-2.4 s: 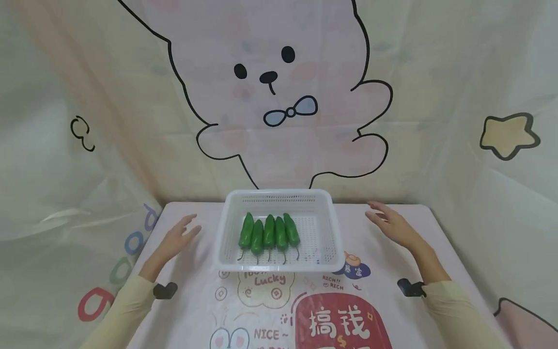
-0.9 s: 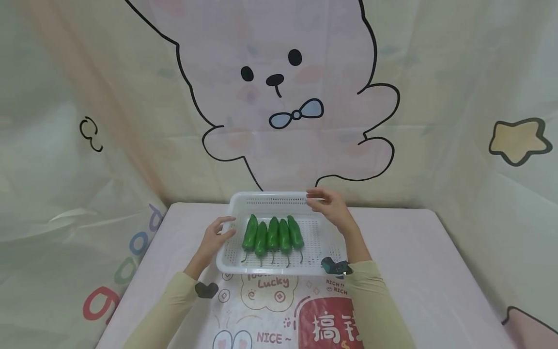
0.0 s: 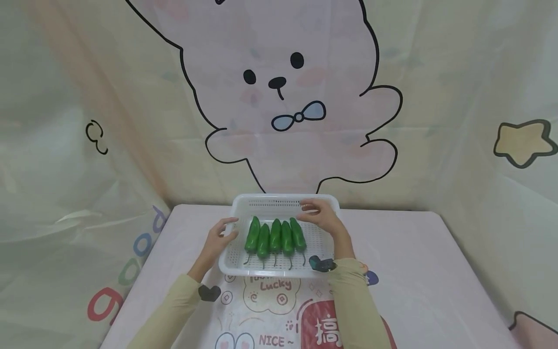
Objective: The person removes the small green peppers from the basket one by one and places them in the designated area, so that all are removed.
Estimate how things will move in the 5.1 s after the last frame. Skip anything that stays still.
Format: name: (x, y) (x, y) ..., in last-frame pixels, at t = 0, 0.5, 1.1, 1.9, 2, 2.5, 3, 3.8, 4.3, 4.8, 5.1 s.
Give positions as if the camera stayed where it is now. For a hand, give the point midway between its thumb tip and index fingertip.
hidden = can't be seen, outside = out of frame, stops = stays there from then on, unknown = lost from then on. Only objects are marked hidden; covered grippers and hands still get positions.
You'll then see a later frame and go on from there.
small green pepper: (298, 236) (298, 236) (298, 237) (298, 237) (298, 237) (296, 233) (294, 227) (290, 214) (293, 209) (298, 209) (305, 210)
right hand: (303, 211) (298, 216) (296, 223) (295, 225) (295, 224) (295, 220) (295, 216) (296, 202) (299, 196) (304, 195) (311, 196)

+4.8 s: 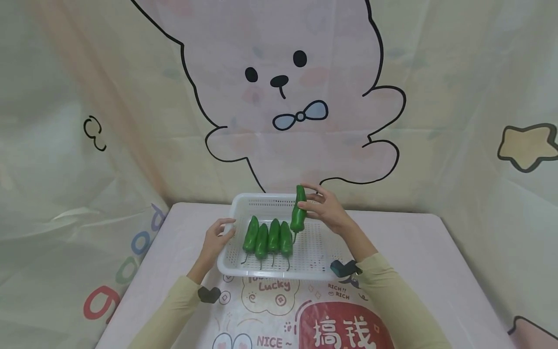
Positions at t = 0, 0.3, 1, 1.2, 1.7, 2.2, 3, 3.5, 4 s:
small green pepper: (299, 209) (306, 211) (330, 214) (339, 214) (356, 211) (359, 218) (357, 228) stops
right hand: (305, 196) (312, 197) (337, 200) (345, 201) (363, 198) (366, 205) (361, 217) stops

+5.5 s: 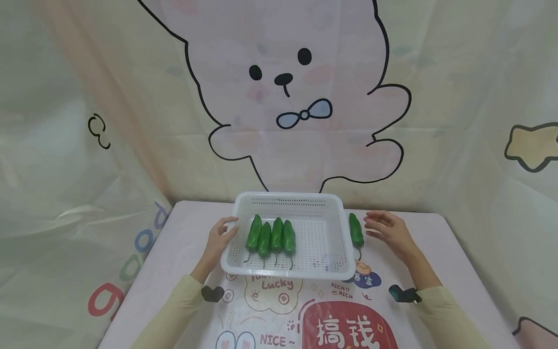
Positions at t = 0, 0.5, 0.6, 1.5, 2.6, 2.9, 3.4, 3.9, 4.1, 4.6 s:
right hand: (372, 219) (365, 219) (364, 218) (330, 210) (310, 209) (309, 210) (298, 213) (292, 220) (291, 223) (287, 227)

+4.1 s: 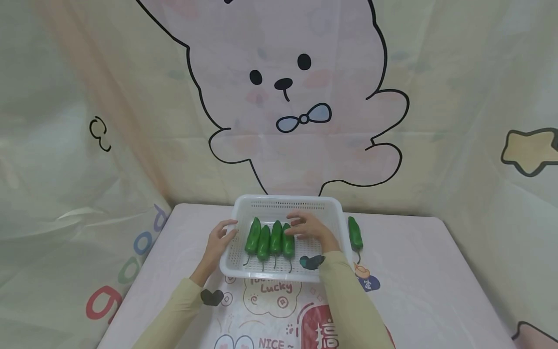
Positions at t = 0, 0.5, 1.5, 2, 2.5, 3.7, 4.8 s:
small green pepper: (289, 240) (288, 240) (289, 237) (288, 235) (261, 226) stops
right hand: (290, 226) (286, 230) (288, 228) (289, 224) (291, 224) (281, 222) (277, 232)

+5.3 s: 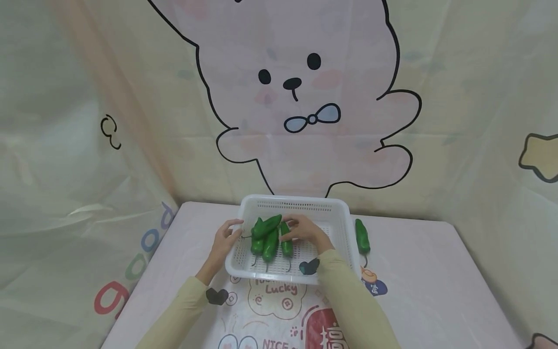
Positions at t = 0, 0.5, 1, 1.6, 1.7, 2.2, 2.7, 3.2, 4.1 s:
small green pepper: (286, 239) (288, 237) (287, 230) (292, 222) (292, 220) (298, 212) (314, 209) (331, 214) (369, 221)
right hand: (284, 232) (287, 227) (288, 220) (294, 210) (294, 208) (303, 199) (319, 196) (338, 200) (375, 209)

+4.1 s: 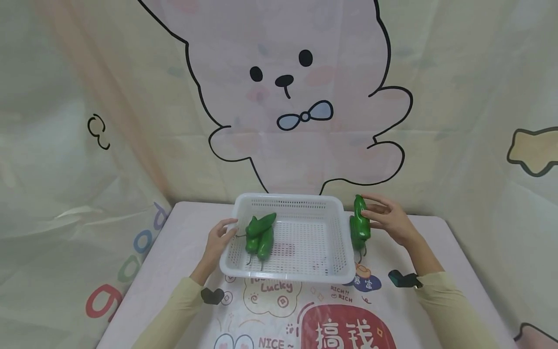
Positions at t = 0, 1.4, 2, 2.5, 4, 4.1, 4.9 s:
small green pepper: (362, 218) (375, 236) (372, 236) stops
right hand: (368, 205) (379, 224) (375, 226) (380, 225) (350, 196) (345, 195) (313, 198)

